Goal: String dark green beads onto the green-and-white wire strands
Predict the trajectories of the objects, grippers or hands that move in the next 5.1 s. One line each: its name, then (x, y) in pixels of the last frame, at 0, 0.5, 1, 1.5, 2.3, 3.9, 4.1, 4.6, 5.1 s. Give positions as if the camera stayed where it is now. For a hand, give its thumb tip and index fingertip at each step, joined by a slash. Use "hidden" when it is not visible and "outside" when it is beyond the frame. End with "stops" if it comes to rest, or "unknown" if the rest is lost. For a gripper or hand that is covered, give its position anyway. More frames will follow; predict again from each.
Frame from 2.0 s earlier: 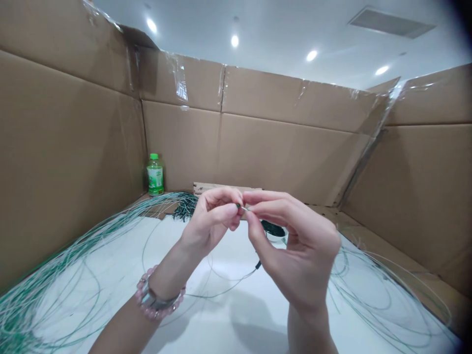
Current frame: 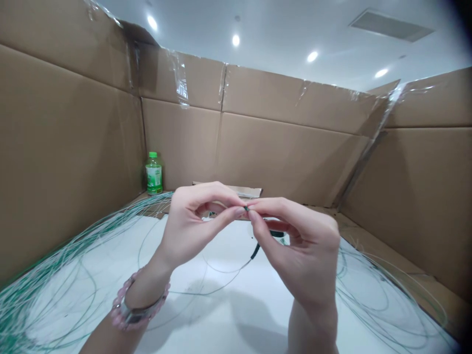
green-and-white wire strand with beads: (254, 254) (275, 271) (272, 279) (269, 282) (267, 283) (260, 282) (259, 277) (247, 278) (250, 270)
dark green bead: (246, 208) (249, 212) (253, 216) hidden hidden hidden hidden hidden hidden
right hand: (254, 218)/(247, 216) (253, 218)/(241, 211) (245, 221)/(245, 222) (257, 233)/(257, 229) (260, 236)/(258, 233) (262, 321)/(214, 256) (259, 295)/(219, 244) (285, 302)/(266, 244) (250, 251)/(250, 253)

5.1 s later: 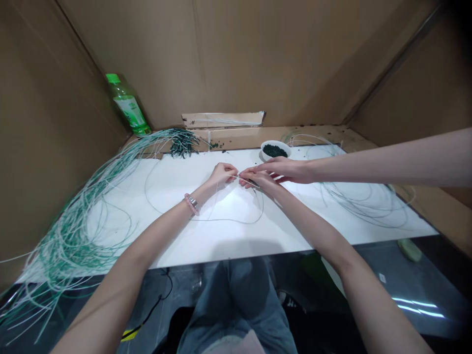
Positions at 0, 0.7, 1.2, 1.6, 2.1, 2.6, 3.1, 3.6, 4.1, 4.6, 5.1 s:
green-and-white wire strand with beads: (255, 187) (257, 187) (257, 186) (261, 187) (274, 170) (285, 166) (284, 169) (283, 170) (275, 181) (271, 195) (275, 178)
dark green bead: hidden hidden hidden hidden hidden hidden hidden hidden hidden (247, 167) (252, 145)
left hand: (237, 173)/(237, 175) (240, 172)/(240, 173) (238, 168)/(238, 170) (241, 168)/(241, 170) (244, 152)/(244, 152) (252, 167)/(254, 166) (261, 173)/(259, 169) (263, 174)/(260, 174) (259, 165)/(257, 167) (246, 164)/(242, 165) (250, 145)/(245, 140)

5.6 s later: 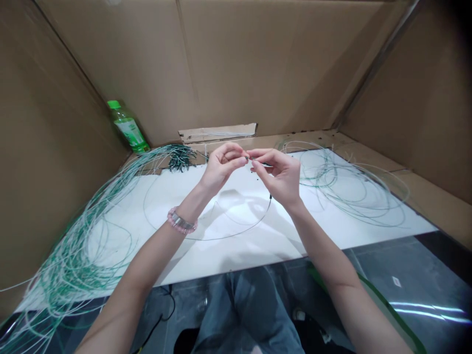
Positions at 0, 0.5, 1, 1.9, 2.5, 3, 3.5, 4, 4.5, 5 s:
green-and-white wire strand with beads: (271, 197) (268, 197) (266, 201) (266, 201) (266, 201) (263, 190) (259, 195) stops

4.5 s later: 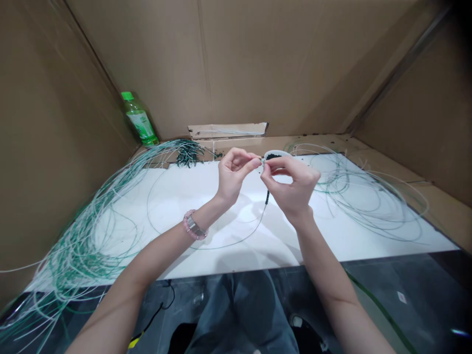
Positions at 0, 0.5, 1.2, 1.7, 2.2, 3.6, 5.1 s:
green-and-white wire strand with beads: (267, 198) (267, 196) (267, 194) (281, 191) (281, 193) (262, 216) (265, 220)
left hand: (262, 163)/(248, 160) (261, 162)/(253, 162) (263, 168)/(253, 164) (268, 184)/(264, 186) (268, 180)/(266, 182) (246, 192)/(241, 190) (247, 194)/(244, 192)
right hand: (268, 166)/(265, 171) (259, 168)/(258, 166) (259, 172)/(258, 173) (272, 167)/(272, 172) (271, 168)/(270, 173) (246, 194)/(248, 196) (247, 195)/(250, 198)

